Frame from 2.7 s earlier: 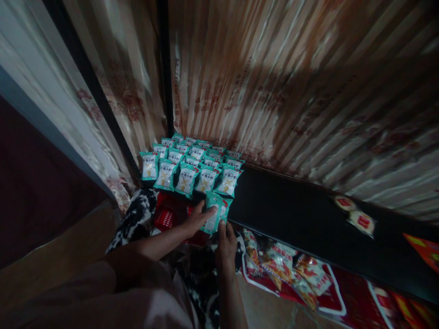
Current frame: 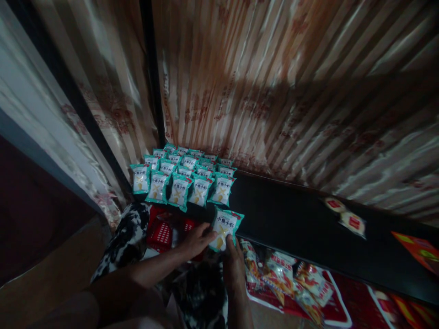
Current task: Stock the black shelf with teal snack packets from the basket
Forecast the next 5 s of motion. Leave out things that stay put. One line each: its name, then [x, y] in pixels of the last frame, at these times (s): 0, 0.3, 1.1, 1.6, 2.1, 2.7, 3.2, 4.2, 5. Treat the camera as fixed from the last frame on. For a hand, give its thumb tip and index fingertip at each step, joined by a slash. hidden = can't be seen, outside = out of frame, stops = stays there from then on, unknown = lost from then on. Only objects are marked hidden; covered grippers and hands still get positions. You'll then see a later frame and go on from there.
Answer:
teal snack packet: [225, 230] [222, 226] [224, 221] [225, 213] [226, 211] [225, 205] [224, 202] stops
left hand: [217, 232]/[215, 227] [216, 231]/[212, 226] [220, 223]/[217, 219] [217, 218]/[214, 210] [212, 222]/[214, 212] [210, 220]/[216, 210] [208, 219]/[215, 210] [213, 216]/[219, 204] [212, 215]/[221, 207]
right hand: [230, 234]/[223, 227] [229, 234]/[229, 228] [232, 226]/[230, 223] [226, 218]/[228, 215] [228, 213]/[231, 210] [229, 206]/[233, 204] [227, 204]/[231, 201] [225, 204]/[230, 200] [228, 203]/[227, 199]

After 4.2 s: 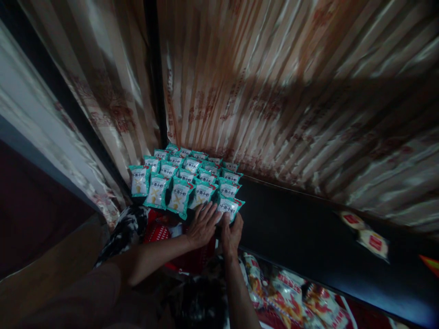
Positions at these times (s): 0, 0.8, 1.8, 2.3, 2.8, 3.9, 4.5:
left hand: [214, 227]/[222, 214] [213, 225]/[223, 217] [218, 225]/[223, 215] [217, 224]/[223, 215] [216, 224]/[223, 215] [208, 230]/[215, 218] [196, 228]/[204, 215]
right hand: [228, 215]/[234, 210] [231, 213]/[231, 208] [250, 200]/[234, 199] [253, 195]/[242, 190] unknown

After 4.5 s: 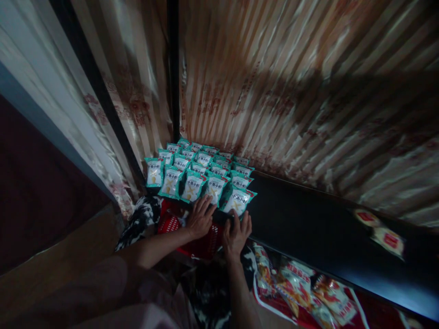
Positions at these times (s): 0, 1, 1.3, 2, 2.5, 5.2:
left hand: [210, 218]/[217, 206] [211, 218]/[219, 204] [216, 222]/[227, 210] [221, 215]/[231, 206] [228, 215]/[236, 206] [227, 216]/[237, 206]
right hand: [229, 221]/[232, 211] [231, 220]/[236, 210] [241, 216]/[253, 207] [240, 204]/[248, 199] [252, 205]/[253, 198] [263, 186]/[255, 182]

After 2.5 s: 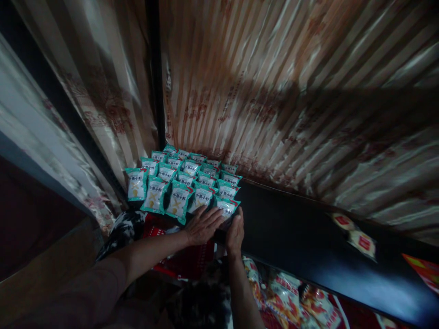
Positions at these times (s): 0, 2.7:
right hand: [239, 218]/[240, 208] [250, 196]/[242, 191]

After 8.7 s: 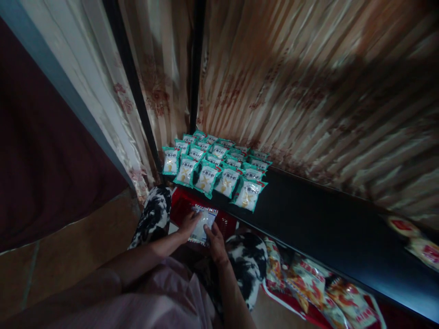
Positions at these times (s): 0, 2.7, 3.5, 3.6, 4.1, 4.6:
left hand: [203, 213]/[202, 215] [196, 216]/[196, 216] [195, 218]/[193, 220] [195, 219]/[193, 220] [198, 221]/[199, 221] [193, 219]/[195, 216]

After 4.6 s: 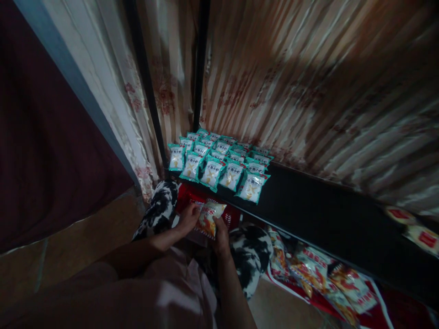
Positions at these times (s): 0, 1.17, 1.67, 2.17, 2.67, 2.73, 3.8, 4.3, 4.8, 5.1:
white and red snack packet with striped edges: [209, 218] [203, 221] [204, 221] [214, 226] [217, 227] [219, 229] [243, 234] [265, 229] [286, 223] [294, 215]
left hand: [200, 211]/[202, 208] [206, 218]/[203, 212] [203, 211]/[195, 208] [214, 220]/[208, 217] [217, 231]/[213, 226] [217, 234]/[214, 227] unknown
right hand: [214, 217]/[211, 212] [211, 218]/[206, 213] [214, 217]/[208, 211] [225, 226]/[221, 221] [227, 226]/[219, 220] [227, 227]/[219, 221] [242, 241]/[244, 234] unknown

